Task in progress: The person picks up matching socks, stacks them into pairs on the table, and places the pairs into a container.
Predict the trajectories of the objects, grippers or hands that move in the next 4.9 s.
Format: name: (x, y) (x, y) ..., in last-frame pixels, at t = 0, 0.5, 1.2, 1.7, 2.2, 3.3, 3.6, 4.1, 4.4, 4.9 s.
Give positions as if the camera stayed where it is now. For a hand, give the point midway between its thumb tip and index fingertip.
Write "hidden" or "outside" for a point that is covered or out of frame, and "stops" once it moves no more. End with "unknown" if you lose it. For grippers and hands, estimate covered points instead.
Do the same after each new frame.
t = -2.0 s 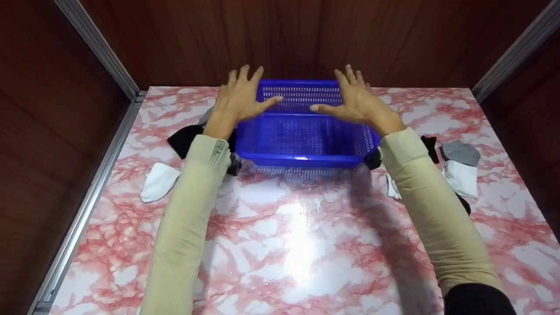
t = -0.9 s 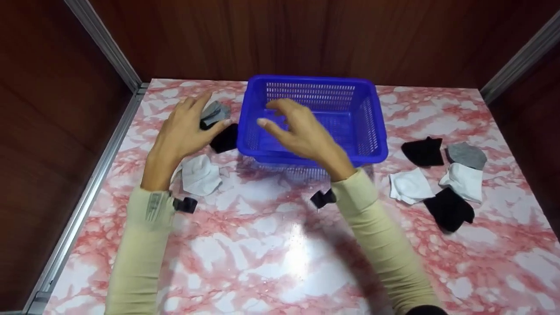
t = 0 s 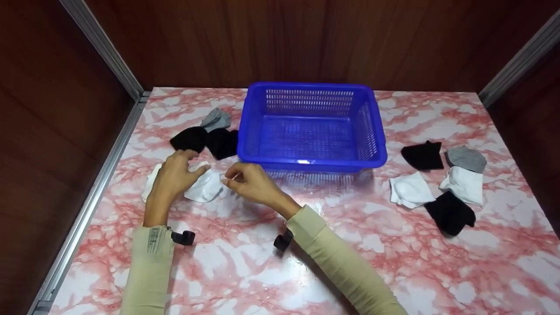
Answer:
white ankle sock: (206, 186) (207, 184) (222, 193) (258, 211) (309, 205) (313, 207) stops
left hand: (207, 158) (209, 167) (217, 165) (254, 179) (287, 196) (288, 201) (289, 199) (297, 204) (297, 204) (296, 194)
right hand: (229, 179) (223, 180) (236, 184) (274, 206) (333, 202) (346, 202) (345, 201) (345, 209) (345, 208) (345, 198)

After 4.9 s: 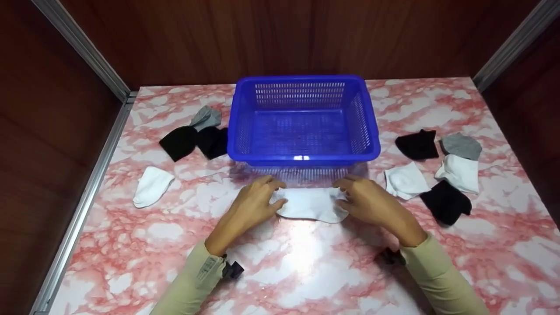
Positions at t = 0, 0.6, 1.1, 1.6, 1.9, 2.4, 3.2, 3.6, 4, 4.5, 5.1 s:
white ankle sock: (310, 204) (295, 212) stops
white ankle sock: (406, 180) (406, 180) (401, 182) (399, 181) (399, 181) (395, 180) (380, 180) (354, 188) (336, 193) (332, 199) (326, 203)
left hand: (290, 191) (273, 135) (259, 105) (252, 102) (249, 105) (244, 107) (245, 105) (239, 103) (250, 108) (305, 167) (324, 190)
right hand: (340, 193) (391, 170) (415, 164) (413, 168) (413, 169) (409, 169) (393, 167) (367, 172) (350, 179) (347, 183) (342, 188)

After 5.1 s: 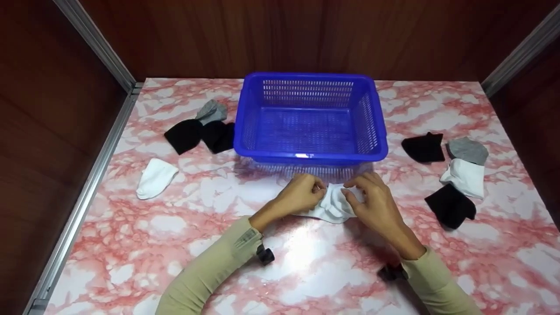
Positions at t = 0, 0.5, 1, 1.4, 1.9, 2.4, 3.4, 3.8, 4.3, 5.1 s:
white ankle sock: (336, 202) (334, 202) (343, 198) (329, 196) (325, 199) (318, 192) (312, 199) (315, 202) (323, 204) (321, 198)
left hand: (330, 189) (332, 198) (332, 190) (312, 185) (307, 186) (292, 179) (311, 183) (323, 186) (324, 184) (319, 186)
right hand: (348, 188) (343, 201) (363, 182) (364, 185) (360, 189) (353, 188) (333, 195) (329, 194) (333, 196) (342, 186)

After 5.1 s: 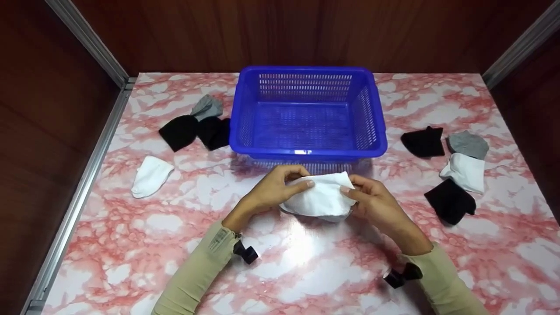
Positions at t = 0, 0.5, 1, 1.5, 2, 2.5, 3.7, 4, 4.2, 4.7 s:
white ankle sock: (318, 218) (318, 218) (317, 212) (322, 210) (322, 208) (321, 206) (325, 192) (333, 180) (334, 166) (326, 133)
white ankle sock: (319, 195) (315, 197) (320, 189) (320, 194) (319, 198) (320, 198) (319, 183) (319, 173) (319, 160) (316, 127)
left hand: (317, 182) (302, 186) (301, 177) (294, 184) (296, 190) (297, 189) (294, 171) (295, 157) (297, 144) (295, 114)
right hand: (340, 183) (345, 192) (353, 184) (353, 187) (355, 193) (350, 187) (355, 173) (351, 164) (349, 152) (346, 115)

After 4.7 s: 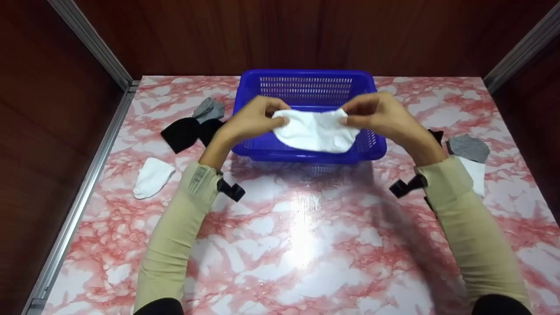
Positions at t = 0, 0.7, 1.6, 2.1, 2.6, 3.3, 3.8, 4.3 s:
white ankle sock: (315, 134) (308, 119) (305, 115) (305, 125) (304, 129) (304, 132) stops
white ankle sock: (315, 129) (308, 114) (305, 111) (305, 122) (304, 125) stops
left hand: (294, 117) (290, 103) (286, 99) (285, 113) (283, 118) (281, 121) (280, 120) (282, 102)
right hand: (344, 117) (332, 99) (330, 100) (330, 109) (335, 119) (335, 123) (335, 122) (338, 103)

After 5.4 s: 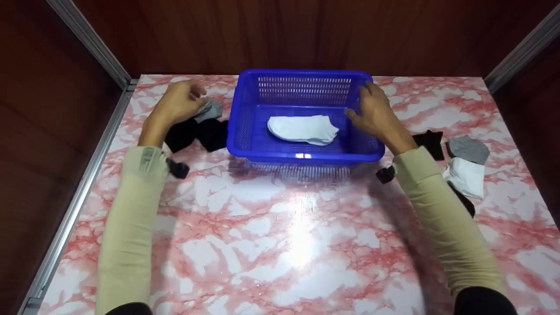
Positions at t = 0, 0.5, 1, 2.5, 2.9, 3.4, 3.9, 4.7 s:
white ankle sock: hidden (154, 175) (153, 180) (220, 193) (249, 197) (273, 205) (277, 202) (283, 201)
left hand: (210, 94) (182, 127) (166, 161) (239, 172) (271, 179) (297, 189) (276, 180) (278, 187)
right hand: (359, 96) (365, 97) (366, 98) (363, 96) (365, 95) (350, 111) (299, 179) (293, 201)

